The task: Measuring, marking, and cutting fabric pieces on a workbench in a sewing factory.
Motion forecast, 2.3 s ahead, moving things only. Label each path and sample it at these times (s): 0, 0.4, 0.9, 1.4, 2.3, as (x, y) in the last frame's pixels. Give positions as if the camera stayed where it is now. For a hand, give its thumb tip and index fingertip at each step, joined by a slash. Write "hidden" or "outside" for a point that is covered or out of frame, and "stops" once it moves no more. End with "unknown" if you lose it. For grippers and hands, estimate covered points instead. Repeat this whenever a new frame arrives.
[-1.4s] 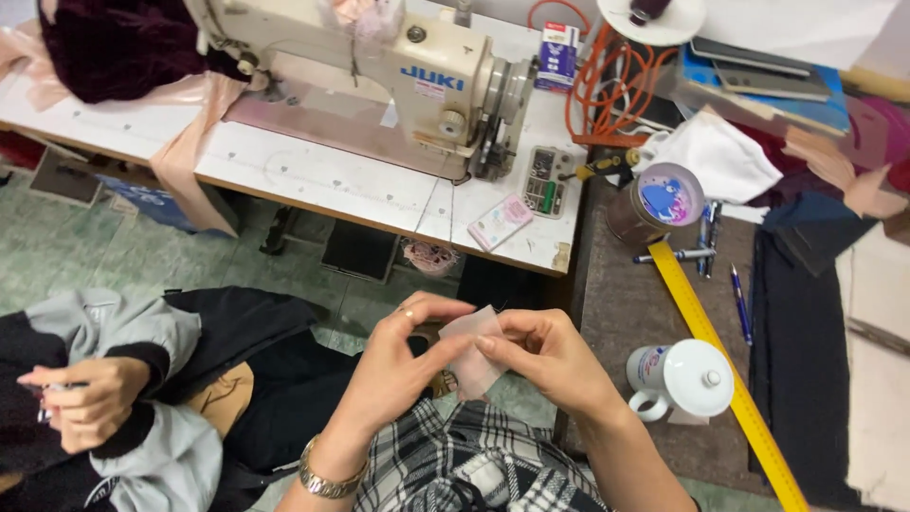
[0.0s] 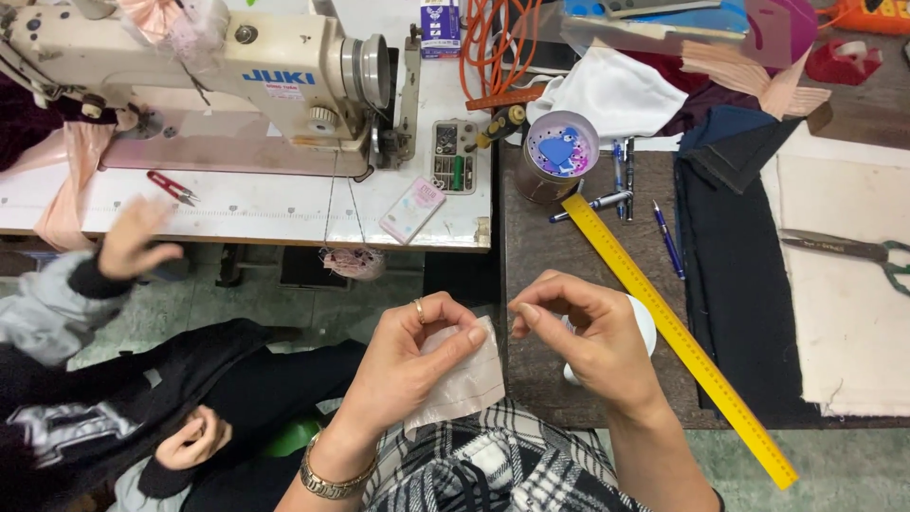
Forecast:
small pale pink fabric piece: (461, 375) (463, 376) (535, 365) (589, 474) outside
left hand: (482, 329)/(477, 340) (483, 328)/(483, 338) (533, 311)/(535, 322) (575, 429)/(580, 421) (889, 469)/(895, 486)
right hand: (521, 310)/(513, 313) (502, 321)/(492, 312) (646, 292)/(625, 303) (608, 446)/(603, 445) (905, 306)/(891, 282)

